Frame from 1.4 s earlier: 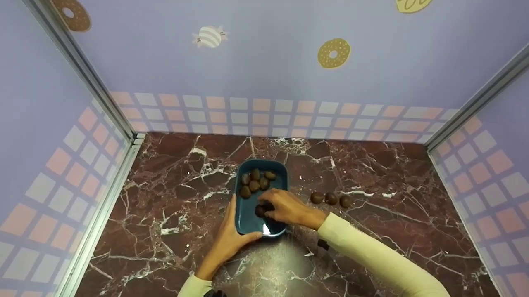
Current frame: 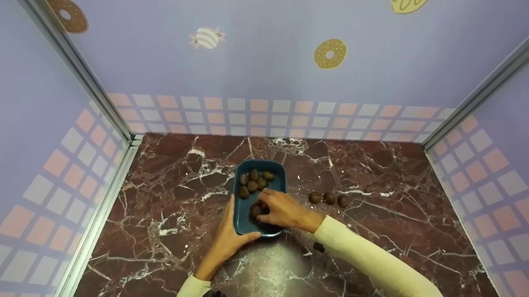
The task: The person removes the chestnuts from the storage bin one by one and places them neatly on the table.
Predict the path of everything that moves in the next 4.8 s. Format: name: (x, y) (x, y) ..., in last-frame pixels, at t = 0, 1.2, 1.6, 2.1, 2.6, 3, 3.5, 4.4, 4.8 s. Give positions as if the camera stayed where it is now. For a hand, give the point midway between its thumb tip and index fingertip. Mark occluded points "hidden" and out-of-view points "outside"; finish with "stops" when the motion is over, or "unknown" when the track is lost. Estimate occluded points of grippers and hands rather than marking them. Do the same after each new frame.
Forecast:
brown chestnut: (256, 210) (288, 209) (303, 209) (315, 212) (316, 211) (317, 211) (317, 212) (314, 213) hidden
right hand: (255, 208) (286, 207) (300, 208) (311, 210) (314, 209) (314, 209) (314, 210) (306, 196) (289, 191)

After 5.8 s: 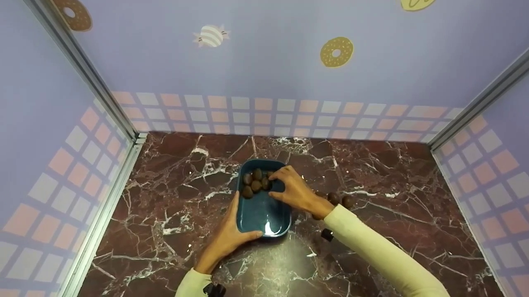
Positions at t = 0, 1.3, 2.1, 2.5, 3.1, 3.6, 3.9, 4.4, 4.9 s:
brown chestnut: (266, 183) (261, 199) (261, 197) (272, 192) (299, 193) (319, 196) (326, 199) (335, 209) (335, 214)
right hand: (267, 183) (262, 197) (260, 193) (271, 189) (296, 193) (316, 195) (324, 199) (332, 207) (334, 212)

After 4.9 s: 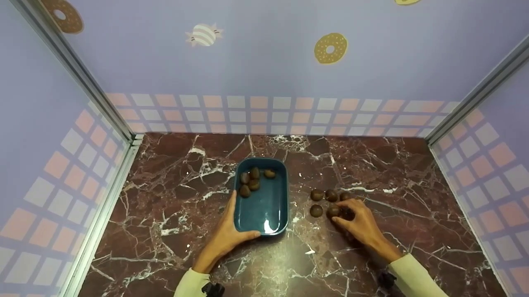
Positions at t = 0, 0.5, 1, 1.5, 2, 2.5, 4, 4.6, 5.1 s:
right hand: (331, 209) (331, 209) (333, 200) (318, 191) (297, 185) (280, 185) (252, 182) (249, 186) (252, 190)

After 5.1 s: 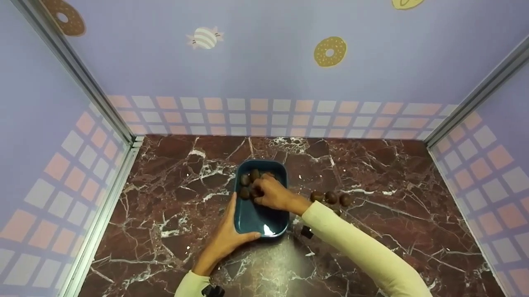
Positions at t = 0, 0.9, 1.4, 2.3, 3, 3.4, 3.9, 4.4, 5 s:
brown chestnut: (255, 192) (272, 195) (283, 198) (316, 198) (341, 206) (346, 213) (348, 214) hidden hidden
right hand: (252, 192) (267, 194) (279, 196) (311, 197) (336, 204) (342, 210) (345, 210) (327, 190) (289, 183)

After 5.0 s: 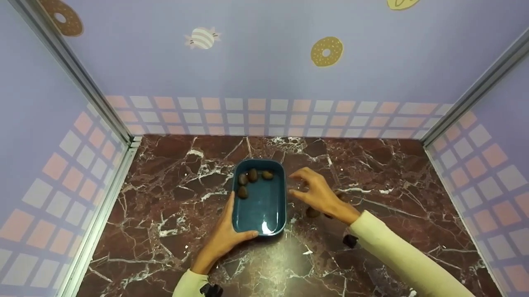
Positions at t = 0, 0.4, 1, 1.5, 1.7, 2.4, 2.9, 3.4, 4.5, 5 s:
brown chestnut: (242, 191) (242, 191) (242, 191) (242, 191) (242, 191) (242, 199) (244, 203) (254, 198) (277, 197) (293, 192)
right hand: (287, 182) (271, 183) (255, 189) (246, 190) (244, 190) (238, 197) (241, 201) (250, 196) (273, 196) (288, 191)

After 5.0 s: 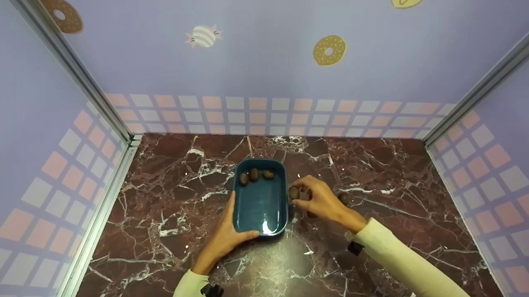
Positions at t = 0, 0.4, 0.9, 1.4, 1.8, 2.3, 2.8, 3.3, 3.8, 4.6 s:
brown chestnut: (294, 192) (310, 186) (316, 181) stops
brown chestnut: (268, 174) (268, 174) (268, 174) (268, 174) (268, 174) (268, 174) (268, 174) (266, 174) (263, 176) (258, 191)
right hand: (290, 190) (306, 184) (313, 178) (311, 177) (308, 172) (286, 173) (268, 176) (260, 173) (262, 176) (256, 188)

